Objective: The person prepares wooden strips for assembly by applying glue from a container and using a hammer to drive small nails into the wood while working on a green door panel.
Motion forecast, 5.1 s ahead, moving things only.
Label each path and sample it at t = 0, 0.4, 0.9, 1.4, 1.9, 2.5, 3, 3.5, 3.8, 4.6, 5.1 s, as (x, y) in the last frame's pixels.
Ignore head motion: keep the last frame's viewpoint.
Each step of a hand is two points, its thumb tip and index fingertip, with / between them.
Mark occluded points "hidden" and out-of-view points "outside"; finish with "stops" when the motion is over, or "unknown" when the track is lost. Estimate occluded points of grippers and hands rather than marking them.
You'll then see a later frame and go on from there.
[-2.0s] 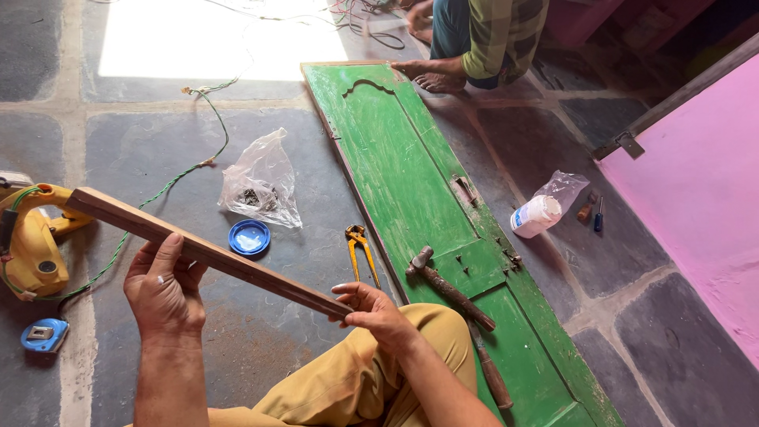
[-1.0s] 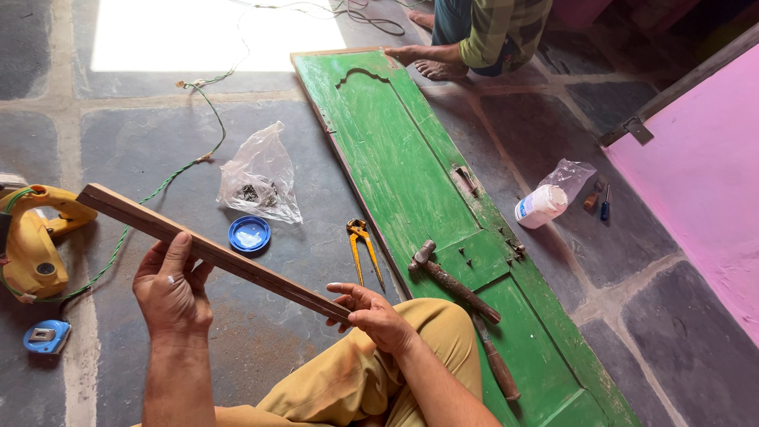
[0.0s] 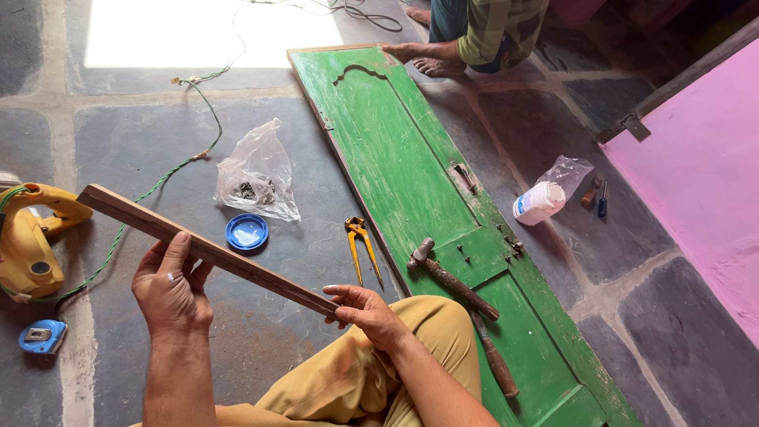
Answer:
two-tone wooden strip piece: (210, 253) (210, 252) (206, 235) (383, 151) (392, 160) (378, 164) stops
thin brown wooden strip: hidden hidden hidden hidden hidden outside outside outside outside outside (234, 310)
thin brown wooden strip: hidden hidden hidden hidden hidden outside outside outside outside outside (234, 300)
left hand: (182, 238)/(177, 236) (185, 238)/(179, 236) (176, 243)/(166, 224) (142, 246)/(161, 236) (144, 251)/(167, 248) outside outside outside outside (26, 398)/(63, 380) (204, 311)/(234, 313)
right hand: (337, 312)/(326, 291) (338, 314)/(325, 292) (327, 313)/(316, 301) (404, 199)/(402, 201) (417, 209)/(432, 196) (386, 199)/(391, 200) (352, 243)/(351, 203) (346, 245)/(349, 202) (337, 248)/(338, 210) (220, 391)/(206, 330) (276, 343)/(263, 348)

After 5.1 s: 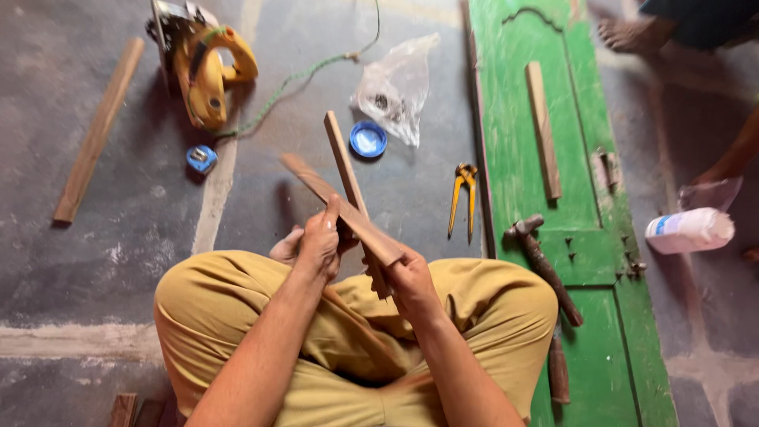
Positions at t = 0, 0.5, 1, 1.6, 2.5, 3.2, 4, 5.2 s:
thin brown wooden strip: (344, 211) (374, 189) (326, 202) (331, 191) (331, 190) (311, 159) (344, 205) (314, 212)
thin brown wooden strip: (356, 199) (294, 191) (318, 196) (323, 189) (321, 189) (308, 163) (345, 201) (310, 208)
left hand: (332, 197)/(351, 210) (281, 194)/(311, 190) (313, 196)/(335, 204) (327, 194)/(336, 201) (330, 195)/(335, 202) (288, 144)/(320, 156) (318, 213)/(318, 179) (321, 216)/(318, 177)
right hand: (381, 248)/(367, 247) (388, 245)/(387, 222) (349, 272)/(346, 243) (346, 269)/(344, 243) (346, 267)/(347, 242) (381, 233)/(373, 219) (412, 204)/(417, 161) (682, 239)/(739, 233)

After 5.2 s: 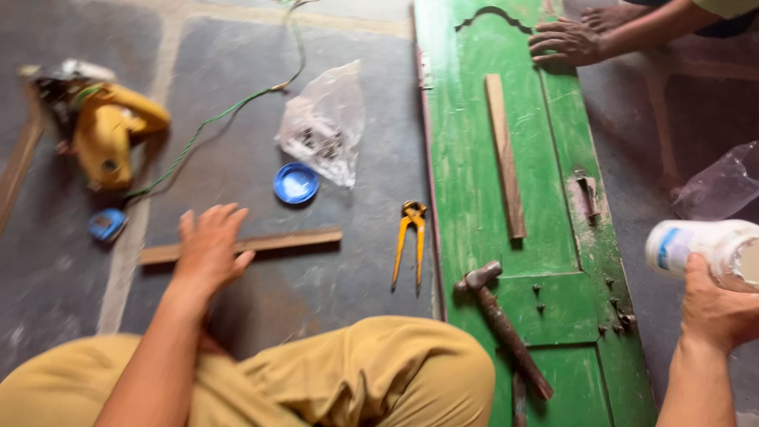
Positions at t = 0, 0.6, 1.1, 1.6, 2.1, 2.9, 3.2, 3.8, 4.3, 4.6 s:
thin brown wooden strip: (247, 248) (223, 240) stops
thin brown wooden strip: (247, 242) (246, 217) (239, 208) (236, 211) (222, 209) stops
white plastic glue bottle: (706, 251) (377, 203) (370, 198) (366, 206) (248, 246) (196, 242) (189, 230) (41, 184) outside outside
left hand: (248, 256)/(239, 212) (250, 219)/(257, 213) (242, 204)/(253, 205) (264, 198)/(258, 200) (175, 236)/(263, 210) (177, 241)/(190, 218) (124, 235)/(203, 205) outside outside outside
right hand: (685, 262)/outside (380, 210)/(452, 170) (371, 211)/(434, 167) (365, 221)/(425, 171) (243, 320)/(254, 273) (252, 308)/(261, 267) (260, 255)/(229, 248) (338, 229)/(316, 225) (347, 225)/(343, 210) (341, 231)/(339, 217)

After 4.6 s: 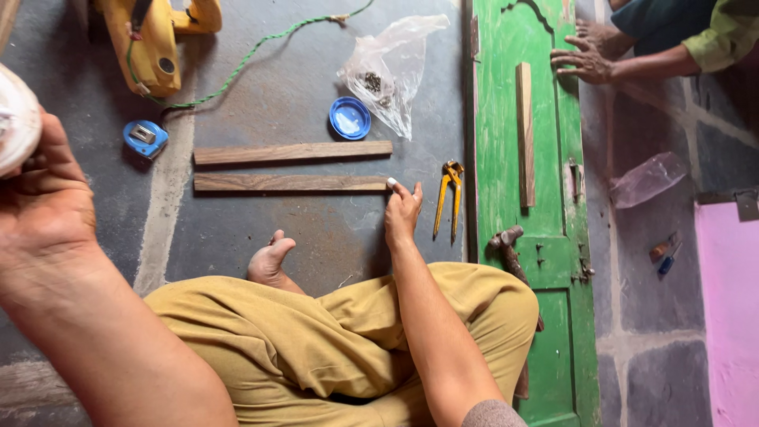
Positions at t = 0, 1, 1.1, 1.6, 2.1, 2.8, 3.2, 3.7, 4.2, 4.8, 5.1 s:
white plastic glue bottle: (14, 121) outside outside outside outside (66, 138) (82, 156) (125, 156) (146, 184) (27, 158) (19, 214)
left hand: outside outside outside outside outside (79, 136)/(140, 74) (109, 133)/(158, 81) (114, 129)/(178, 86) (151, 162)/(189, 101) outside/(35, 118) (6, 227)/(60, 200)
right hand: (398, 196)/(391, 182) (282, 202)/(253, 178) (274, 200)/(237, 177) (271, 201)/(227, 183) (283, 209)/(273, 186) (266, 209)/(245, 113) (264, 258)/(258, 179) (315, 179)/(256, 179) (398, 196)/(239, 189) (417, 184)/(363, 176) (382, 200)/(389, 180)

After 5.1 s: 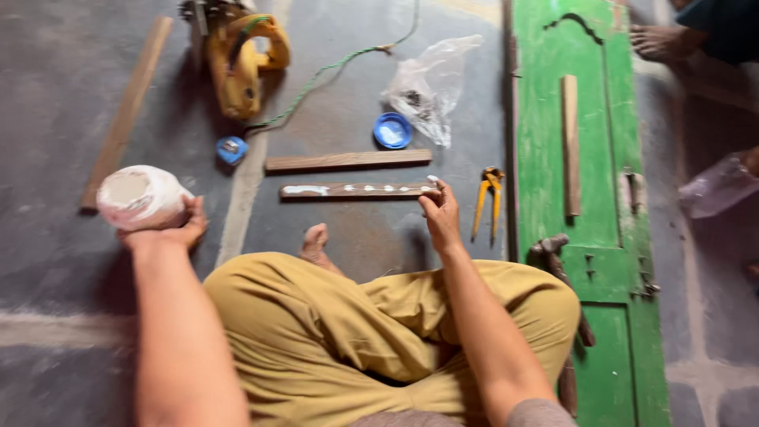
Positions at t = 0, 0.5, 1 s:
white plastic glue bottle: (145, 198) (168, 208) (168, 208)
left hand: (130, 215)/(166, 197) (252, 222)/(250, 214) (292, 213)/(284, 191)
right hand: (424, 201)/(431, 183) (443, 210)/(440, 195) (434, 213)/(434, 195)

